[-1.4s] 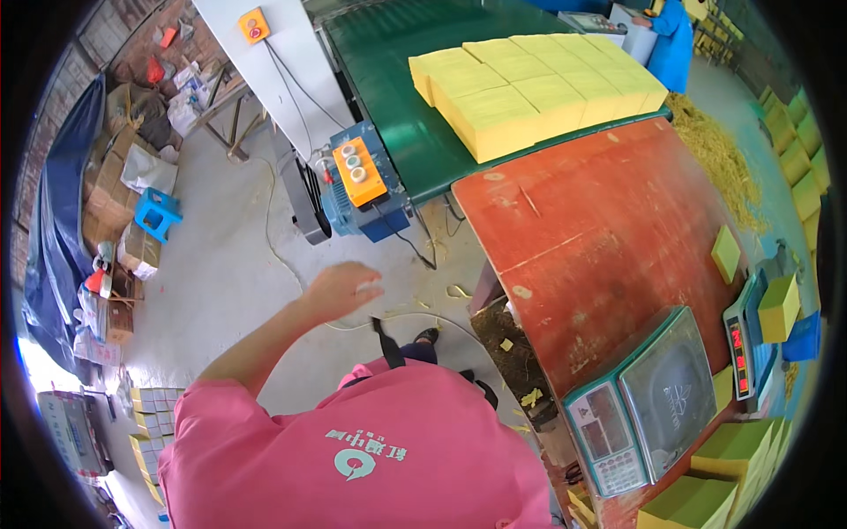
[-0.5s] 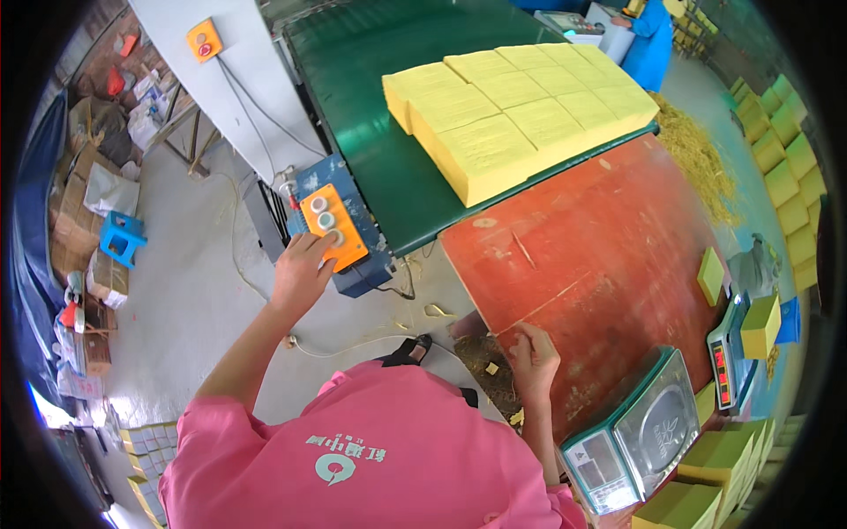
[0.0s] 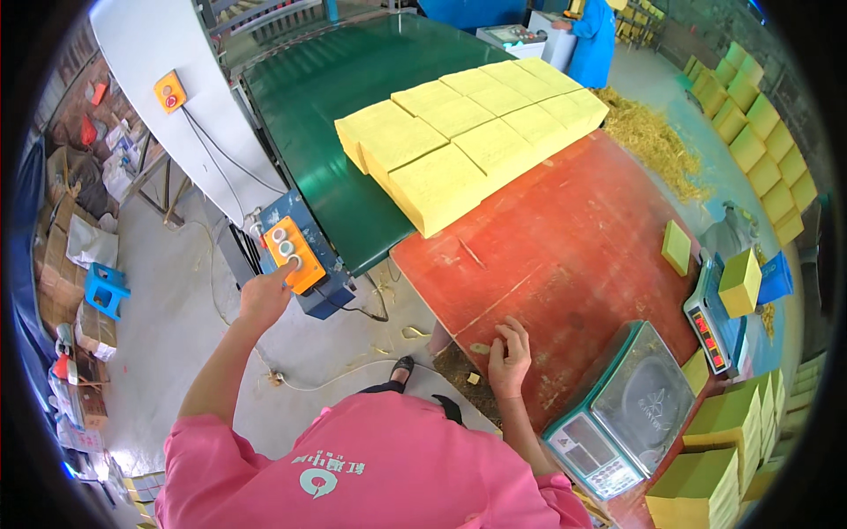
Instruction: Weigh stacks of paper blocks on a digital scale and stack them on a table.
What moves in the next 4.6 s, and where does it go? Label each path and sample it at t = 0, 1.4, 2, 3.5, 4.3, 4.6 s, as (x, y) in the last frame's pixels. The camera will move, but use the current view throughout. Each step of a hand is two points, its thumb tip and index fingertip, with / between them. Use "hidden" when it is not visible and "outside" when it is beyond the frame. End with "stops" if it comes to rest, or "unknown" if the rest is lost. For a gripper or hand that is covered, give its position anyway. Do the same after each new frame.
yellow paper block: (438, 189) (438, 189) (505, 265) (674, 392) (667, 397) (667, 397)
yellow paper block: (494, 152) (494, 152) (494, 152) (494, 152) (564, 233) (546, 330)
left hand: (287, 289)/(293, 264) (281, 278)/(288, 257) (502, 258)/(506, 222) (647, 392)/(652, 395) (561, 251)/(566, 204) (512, 339)/(560, 322)
right hand: (502, 341)/(501, 329) (500, 336)/(498, 329) (497, 353)/(494, 344) (666, 423)/(703, 401) (603, 415)/(623, 393) (581, 361)/(607, 333)

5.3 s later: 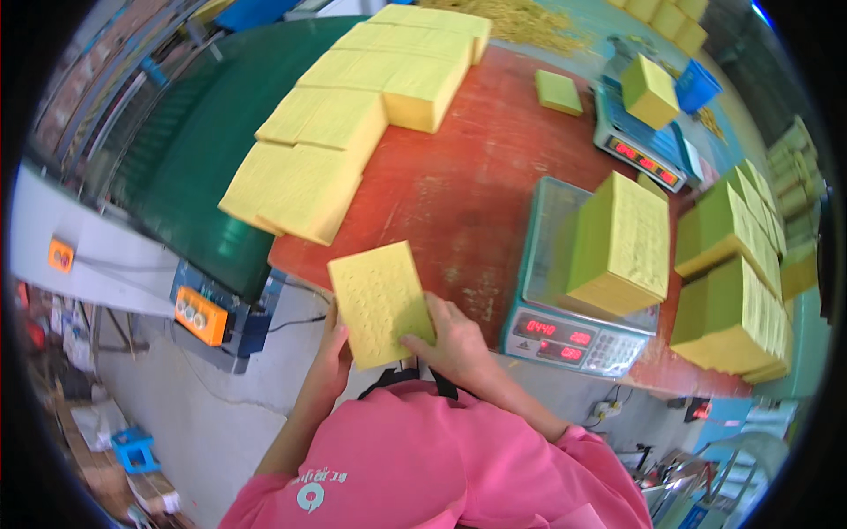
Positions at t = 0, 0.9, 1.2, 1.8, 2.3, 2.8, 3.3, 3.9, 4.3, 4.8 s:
yellow paper block: (617, 246) (617, 246) (617, 246) (617, 246) (594, 263) stops
yellow paper block: (381, 304) (688, 208) (672, 212) (661, 204) (649, 190) (653, 212) stops
left hand: (344, 324)/(350, 299) (680, 167)/(654, 169) (669, 176)/(640, 177) (626, 156)/(618, 168) (627, 160)/(640, 170) (474, 176)/(484, 169) (488, 318)/(493, 323) (575, 328)/(577, 331) (531, 213)/(538, 219) (553, 118)/(550, 115)
right hand: (407, 340)/(428, 294) (706, 225)/(682, 212) (684, 234)/(665, 224) (687, 239)/(668, 223) (674, 208)/(651, 194) (692, 327)/(679, 300) (604, 387)/(596, 378) (608, 388)/(602, 379) (585, 392)/(573, 390) (629, 389)/(620, 392)

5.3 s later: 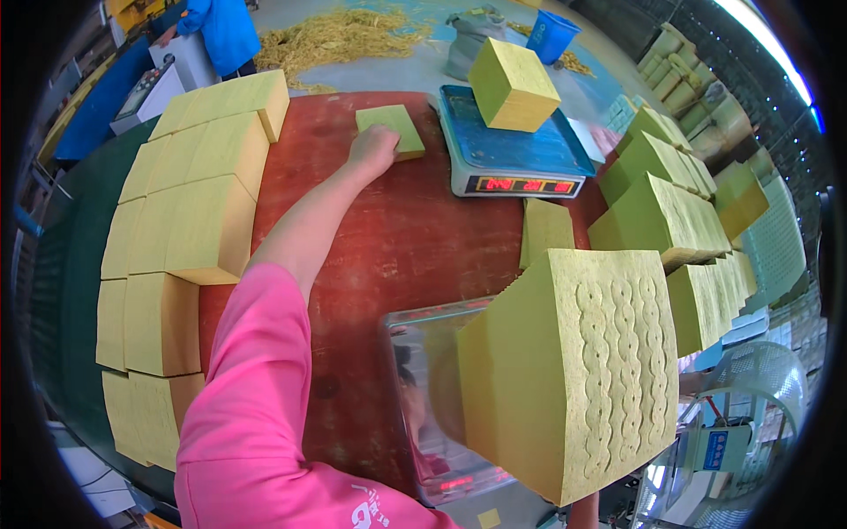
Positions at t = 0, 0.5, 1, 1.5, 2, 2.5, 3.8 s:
thin sheaf of yellow paper: (390, 128) (382, 133) (336, 444) (398, 523) outside (634, 367) hidden
left hand: (391, 149)/(389, 147) (368, 148)/(365, 151) (308, 468)/(309, 461) outside outside (575, 294)/(542, 325) (229, 495)/(249, 487)
right hand: (590, 433)/(581, 436) (584, 436)/(574, 440) (565, 461)/(555, 468) (409, 517)/(395, 508) (566, 524)/(574, 496) (669, 354)/(671, 299) (628, 402)/(622, 390)

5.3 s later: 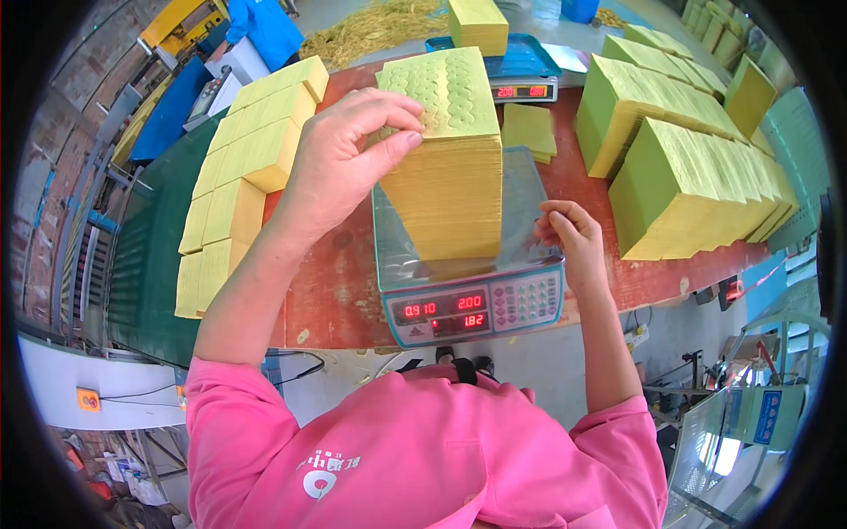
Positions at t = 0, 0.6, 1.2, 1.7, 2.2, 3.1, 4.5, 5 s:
yellow paper block: (453, 227) (453, 227) (453, 227) (453, 227) (442, 238) (591, 269) (606, 221) (606, 221)
yellow paper block: (443, 152) (443, 152) (443, 152) (443, 152) (414, 151) (565, 195) (624, 167) (624, 167)
few yellow paper sheets: (441, 93) (434, 251) (361, 370) (339, 299) stops
left hand: (411, 144)/(414, 132) (372, 323)/(377, 324) (341, 389)/(342, 374) (294, 279)/(277, 268) (382, 96)/(400, 111) (564, 141)/(569, 169) (538, 226)/(521, 184) (335, 331)/(319, 323)
right hand: (554, 215)/(543, 207) (553, 331)/(476, 289) (387, 393)/(374, 381) (483, 342)/(467, 343) (485, 141)/(468, 149) (599, 288)/(584, 268) (618, 293)/(610, 284) (418, 364)/(406, 362)

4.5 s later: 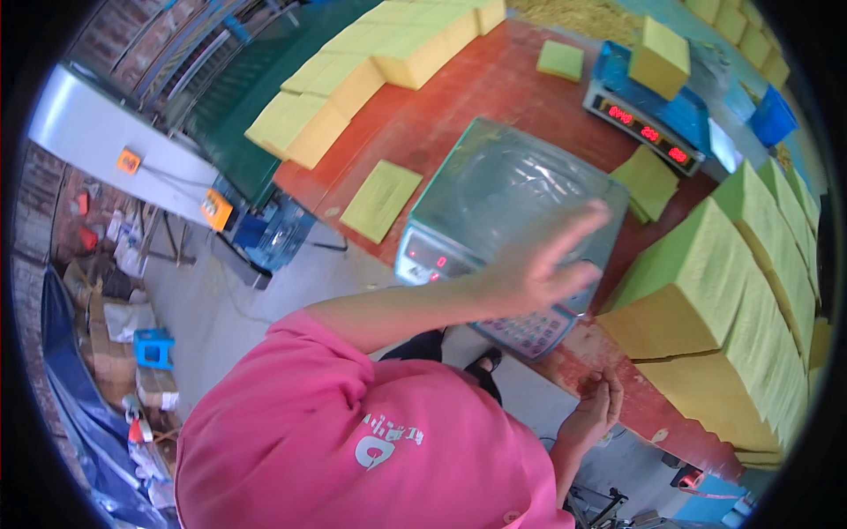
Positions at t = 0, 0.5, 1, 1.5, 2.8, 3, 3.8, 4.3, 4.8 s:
yellow paper block: (409, 56) (409, 56) (409, 56) (409, 56) (426, 74) (417, 103) (359, 194) (523, 177) (518, 182)
few yellow paper sheets: (381, 201) (381, 201) (361, 241) (410, 97) (559, 55) stops
left hand: (578, 260)/(591, 210) (361, 227)/(353, 212) (341, 245)/(346, 245) (380, 89)/(384, 85) (439, 55)/(432, 48) (429, 85)/(425, 71) (349, 204)/(368, 193) (506, 208)/(533, 211) (437, 41)/(427, 31)
right hand: (605, 383)/(606, 370) (396, 298)/(389, 290) (369, 294)/(369, 288) (351, 251)/(347, 232) (358, 251)/(358, 234) (357, 248)/(355, 235) (345, 269)/(357, 208) (531, 231)/(543, 157) (358, 225)/(363, 193)

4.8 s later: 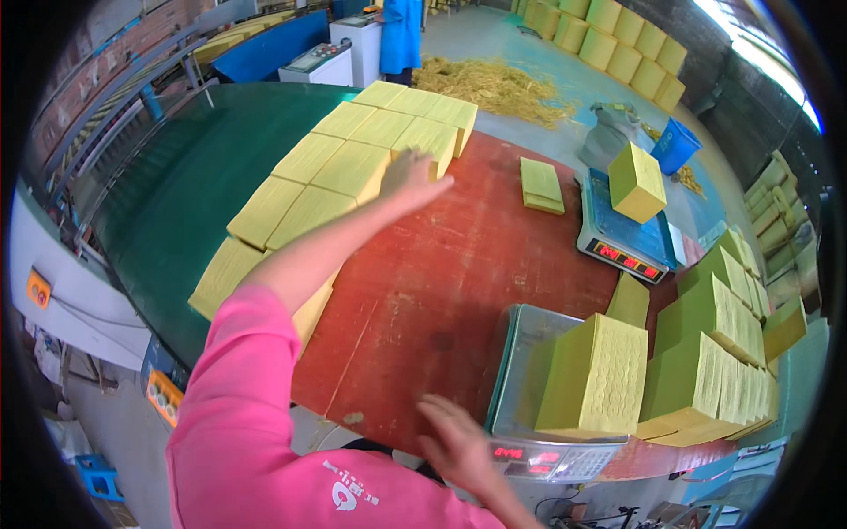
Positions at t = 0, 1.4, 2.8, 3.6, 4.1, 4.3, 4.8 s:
yellow paper block: (596, 377) (596, 377) (596, 377) (596, 377) (572, 377) (563, 371) (563, 371)
yellow paper block: (426, 145) (358, 404) (633, 321) (626, 332) (621, 302) (598, 342) (598, 342)
left hand: (451, 183)/(429, 162) (334, 437)/(313, 401) (665, 340)/(629, 318) (644, 337)/(608, 318) (598, 316)/(596, 307) (531, 311)/(527, 294) (371, 379)/(355, 353)
right hand: (427, 443)/(428, 412) (398, 430)/(410, 390) (668, 353)/(649, 345) (649, 359)/(633, 349) (653, 345)/(629, 321) (647, 379)/(642, 357) (624, 446)/(622, 441)

